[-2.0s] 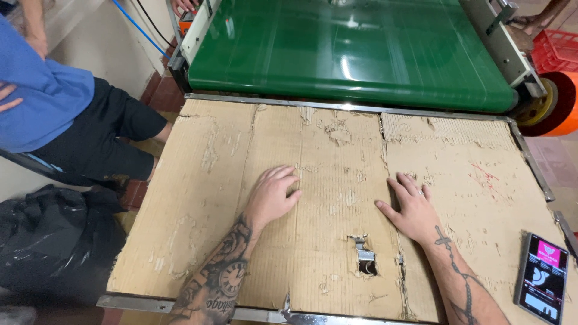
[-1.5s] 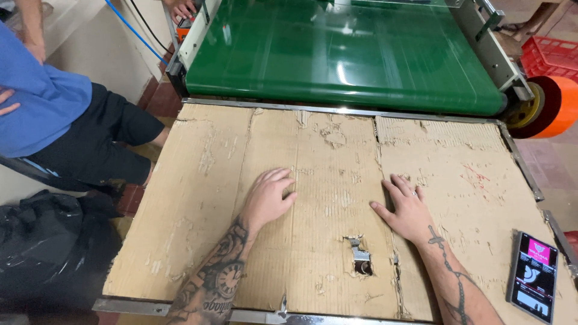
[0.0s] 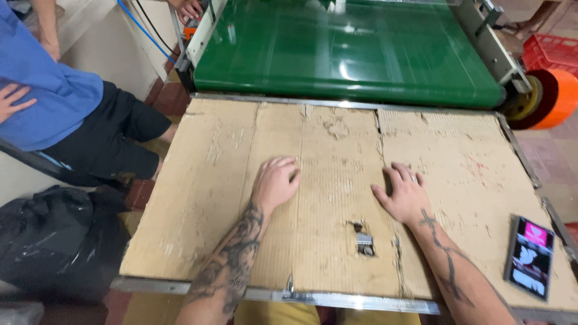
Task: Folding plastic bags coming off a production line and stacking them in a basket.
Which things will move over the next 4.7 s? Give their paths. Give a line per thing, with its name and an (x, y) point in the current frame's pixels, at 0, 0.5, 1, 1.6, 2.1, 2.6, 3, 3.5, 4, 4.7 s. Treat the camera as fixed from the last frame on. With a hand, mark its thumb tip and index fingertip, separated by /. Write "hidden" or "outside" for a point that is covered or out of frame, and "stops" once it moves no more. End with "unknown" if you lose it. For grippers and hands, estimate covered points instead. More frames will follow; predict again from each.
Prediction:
stack of black plastic bags: hidden outside outside outside outside outside outside hidden hidden (284, 72)
stack of black plastic bags: hidden outside outside outside outside outside outside hidden hidden (412, 73)
left hand: (301, 178)/(299, 171) (303, 179)/(297, 178) (303, 181)/(297, 174) (302, 181)/(297, 174) (302, 188)/(297, 177) (301, 188)/(297, 176) (300, 188)/(296, 177) (307, 120)/(305, 124) (266, 85)/(276, 87) (262, 79)/(280, 82)
right hand: (373, 189)/(384, 172) (369, 183)/(385, 163) (369, 183)/(383, 165) (370, 183)/(382, 166) (376, 188)/(383, 174) (376, 192)/(382, 179) (376, 192)/(382, 178) (379, 126)/(379, 124) (418, 95)/(404, 100) (430, 84)/(411, 88)

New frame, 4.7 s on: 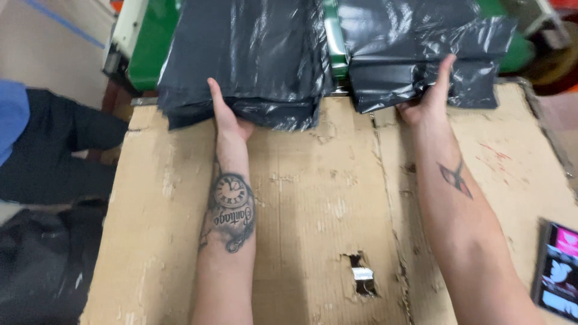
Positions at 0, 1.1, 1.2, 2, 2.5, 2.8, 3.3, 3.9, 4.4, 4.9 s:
stack of black plastic bags: (246, 61) outside outside (250, 210) (251, 293) (263, 282) (271, 284) (316, 284) (309, 263) (261, 268)
stack of black plastic bags: (420, 52) (439, 178) stops
right hand: (444, 62)/(416, 64) outside (347, 282)/(344, 271) (335, 156)/(335, 140) (370, 248)/(347, 247) (295, 241)/(303, 203) (205, 242)/(229, 204) (318, 226)/(296, 212) (291, 239)/(262, 216) outside/(340, 301)

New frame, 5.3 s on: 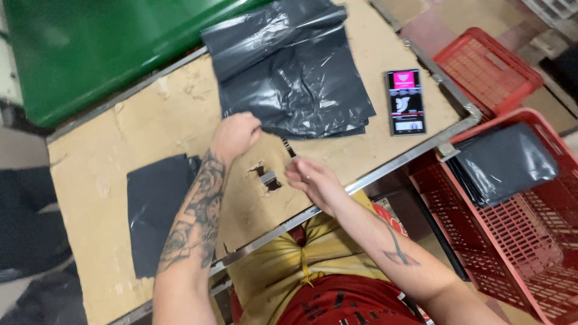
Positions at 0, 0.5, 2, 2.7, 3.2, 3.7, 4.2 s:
stack of black plastic bags: (289, 72) (287, 132) (276, 111) (279, 127) (277, 129) (299, 115) (315, 122)
left hand: (263, 135)/(261, 132) (258, 183)/(281, 171) (218, 83)/(204, 86) (196, 143)/(225, 140) (240, 144)/(199, 131) (300, 158)/(295, 155) (294, 149)/(265, 135)
right hand: (297, 163)/(290, 162) (316, 206)/(317, 181) (297, 61)/(303, 46) (363, 103)/(333, 104) (270, 112)/(285, 78) (288, 87)/(301, 74) (323, 103)/(318, 77)

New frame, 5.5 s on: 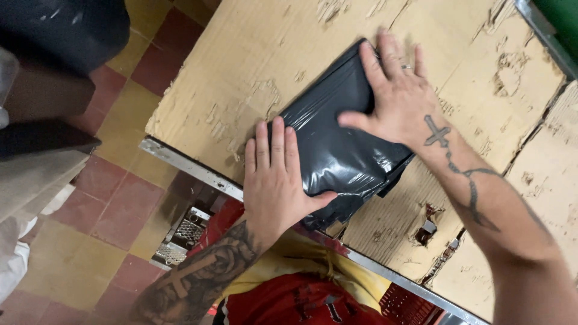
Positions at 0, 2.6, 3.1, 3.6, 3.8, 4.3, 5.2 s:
stack of black plastic bags: (339, 135) outside outside outside outside outside hidden
right hand: (337, 136)/(354, 51) (475, 306)/(488, 320) (469, 307)/(479, 324) (475, 311)/outside outside (513, 194)/(550, 179) (499, 171)/(554, 160)

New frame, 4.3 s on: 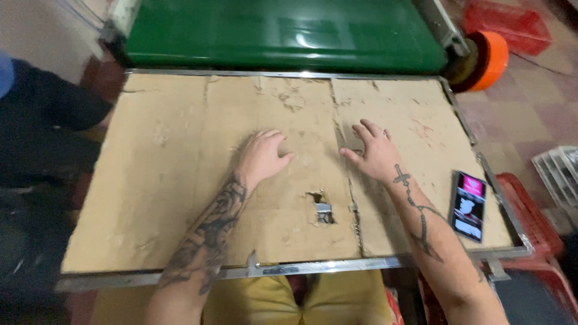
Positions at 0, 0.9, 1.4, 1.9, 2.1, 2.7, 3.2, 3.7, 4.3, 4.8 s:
stack of black plastic bags: hidden hidden hidden outside outside outside outside outside (223, 86) (179, 162)
left hand: (294, 156)/(288, 140) (284, 154)/(263, 130) (287, 158)/(267, 132) (284, 149)/(264, 124) (285, 152)/(266, 128) (271, 115)/(265, 118) (238, 53)/(240, 57) (212, 49)/(228, 66) (180, 135)/(168, 142) (70, 317)/(88, 293)
right hand: (348, 151)/(359, 129) (326, 145)/(344, 119) (314, 157)/(327, 133) (314, 154)/(330, 131) (316, 154)/(331, 132) (320, 116)/(326, 115) (350, 58)/(348, 62) (374, 49)/(357, 61) (315, 143)/(327, 110) (393, 231)/(364, 233)

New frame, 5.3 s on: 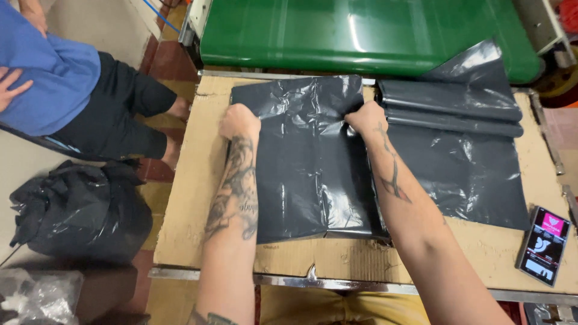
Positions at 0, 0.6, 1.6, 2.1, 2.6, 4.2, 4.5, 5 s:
stack of black plastic bags: (307, 158) (298, 183) (313, 194) (322, 210) (276, 221) (281, 225) stops
stack of black plastic bags: (453, 144) (453, 144) (453, 144) (453, 144) (453, 144) (435, 234) (409, 200) (409, 199)
left hand: (248, 120)/(229, 111) (224, 181)/(232, 188) (268, 206)/(258, 206) (348, 233)/(310, 194) (307, 206)/(298, 183) (379, 215)/(378, 209) (365, 135)/(351, 133) (381, 139)/(372, 128)
right hand: (347, 118)/(365, 114) (372, 191)/(357, 188) (265, 156)/(293, 144) (315, 193)/(297, 174) (343, 261)/(334, 244) (465, 224)/(461, 216) (471, 183)/(484, 186) (466, 171)/(477, 165)

